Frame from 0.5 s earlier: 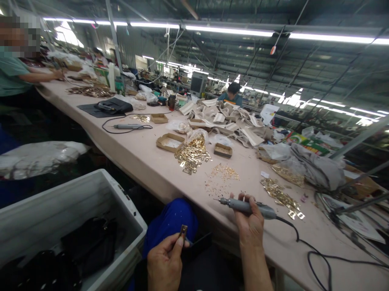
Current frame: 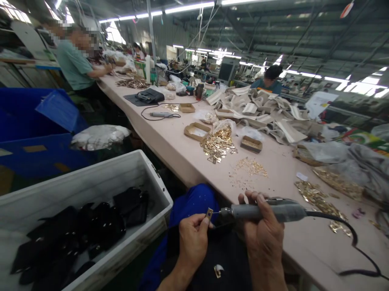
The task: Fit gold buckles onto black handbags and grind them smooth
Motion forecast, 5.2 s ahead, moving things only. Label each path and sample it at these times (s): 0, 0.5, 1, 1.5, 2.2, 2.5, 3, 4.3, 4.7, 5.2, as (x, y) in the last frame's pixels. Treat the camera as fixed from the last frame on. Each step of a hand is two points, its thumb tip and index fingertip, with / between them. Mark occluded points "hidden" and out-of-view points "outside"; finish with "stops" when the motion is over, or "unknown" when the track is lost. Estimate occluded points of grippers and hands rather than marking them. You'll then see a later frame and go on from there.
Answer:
grey corded rotary tool: (263, 213) (258, 211) (257, 211) (244, 214) (246, 217) (295, 210) (277, 207) (271, 205) (272, 205) (275, 206)
black handbag: (216, 257) (216, 257) (215, 257) (215, 261) (216, 270) (221, 266) (228, 248) (228, 243) stops
gold buckle: (210, 213) (209, 213) (209, 213) (211, 216) (211, 225) (213, 218) (212, 215) stops
left hand: (209, 217)/(214, 225) (208, 216)/(213, 223) (209, 216)/(214, 223) (211, 220)/(216, 230) (212, 225)/(216, 234) (212, 222)/(216, 228) (214, 218)/(214, 221) (215, 216)/(214, 220) unknown
right hand: (259, 195)/(262, 196) (253, 194)/(256, 195) (248, 195)/(252, 196) (215, 204)/(219, 203) (218, 222)/(226, 217) (284, 199)/(286, 202) (278, 197)/(285, 201) (275, 195)/(279, 199) stops

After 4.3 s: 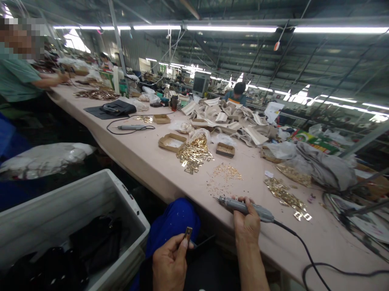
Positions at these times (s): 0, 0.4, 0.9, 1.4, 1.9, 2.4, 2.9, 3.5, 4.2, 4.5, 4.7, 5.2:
grey corded rotary tool: (246, 209) (246, 209) (248, 210) (249, 210) (252, 213) (227, 224) (224, 226) (222, 230) stops
black handbag: (205, 266) (205, 267) (205, 268) (203, 272) (202, 276) (196, 289) outside outside stops
gold buckle: (188, 233) (188, 233) (187, 233) (187, 231) (187, 230) (184, 229) (182, 229) (182, 230) stops
right hand: (247, 198)/(251, 201) (247, 198)/(251, 201) (248, 199)/(253, 201) (249, 201)/(254, 202) (250, 203)/(255, 203) (225, 217)/(229, 210) (220, 219)/(224, 210) (215, 224)/(220, 214) stops

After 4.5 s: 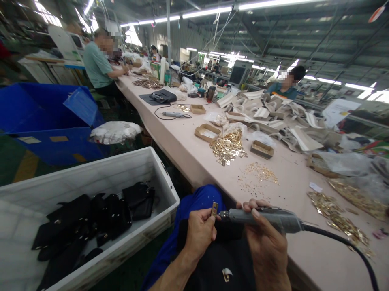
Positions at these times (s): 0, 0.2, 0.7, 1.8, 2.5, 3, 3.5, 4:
grey corded rotary tool: (263, 219) (262, 219) (262, 219) (274, 225) (268, 225) (263, 231) (256, 238) (251, 234)
black handbag: (222, 259) (222, 260) (222, 260) (226, 262) (224, 261) (222, 265) (219, 266) (220, 269)
gold buckle: (215, 209) (214, 208) (214, 209) (217, 212) (216, 211) (216, 211) (214, 209) (216, 219)
left hand: (216, 214)/(222, 216) (217, 215)/(221, 217) (216, 214)/(220, 220) (220, 216)/(223, 218) (220, 217)/(223, 217) (221, 215)/(223, 220) (217, 216)/(221, 219) (225, 220)/(223, 227)
right hand: (256, 211)/(262, 204) (255, 210)/(261, 204) (257, 211)/(262, 206) (265, 216)/(268, 209) (254, 216)/(258, 209) (242, 222)/(249, 215) (235, 227)/(241, 222) (225, 228)/(226, 228)

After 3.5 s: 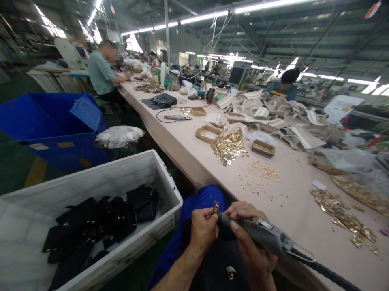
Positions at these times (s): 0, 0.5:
gold buckle: (216, 208) (218, 217)
left hand: (220, 214)/(223, 217) (227, 217)/(225, 224)
right hand: (235, 222)/(241, 217) (226, 223)/(227, 223)

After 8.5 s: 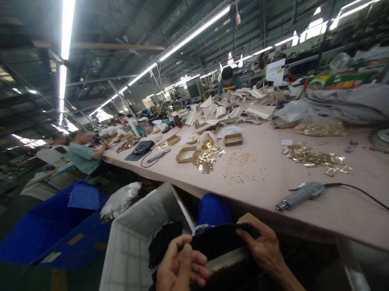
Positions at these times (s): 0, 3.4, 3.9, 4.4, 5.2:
black handbag: hidden hidden hidden (226, 250) (220, 274)
gold buckle: hidden (318, 156) (297, 169) (233, 214) (219, 236)
right hand: (238, 228)/(238, 230) (313, 157)/(319, 158) (296, 169)/(297, 168) (236, 217)/(236, 213) (220, 233)/(221, 225)

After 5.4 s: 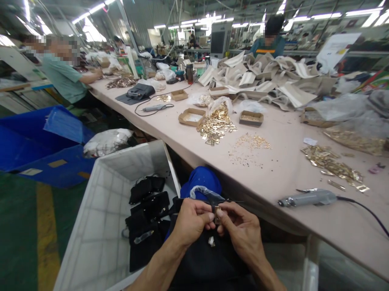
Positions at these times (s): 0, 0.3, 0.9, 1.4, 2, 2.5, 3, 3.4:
black handbag: (208, 255) (207, 254) (208, 255) (211, 253) (215, 261) (216, 264) (215, 265) (215, 272)
gold buckle: (216, 217) (214, 215) (213, 215) (215, 215) (218, 220) (218, 222) (217, 226) (217, 228)
left hand: (217, 216)/(219, 215) (215, 217)/(218, 216) (216, 208)/(216, 220) (216, 209)/(214, 224) (222, 213)/(215, 222) (223, 215)/(216, 223) (221, 219)/(215, 226) (224, 221)/(216, 228)
right hand: (219, 212)/(218, 208) (216, 211)/(216, 209) (214, 209)/(213, 208) (214, 220)/(213, 231) (216, 224)/(218, 238) (217, 226)/(216, 240) (215, 230)/(220, 244) (215, 233)/(220, 247)

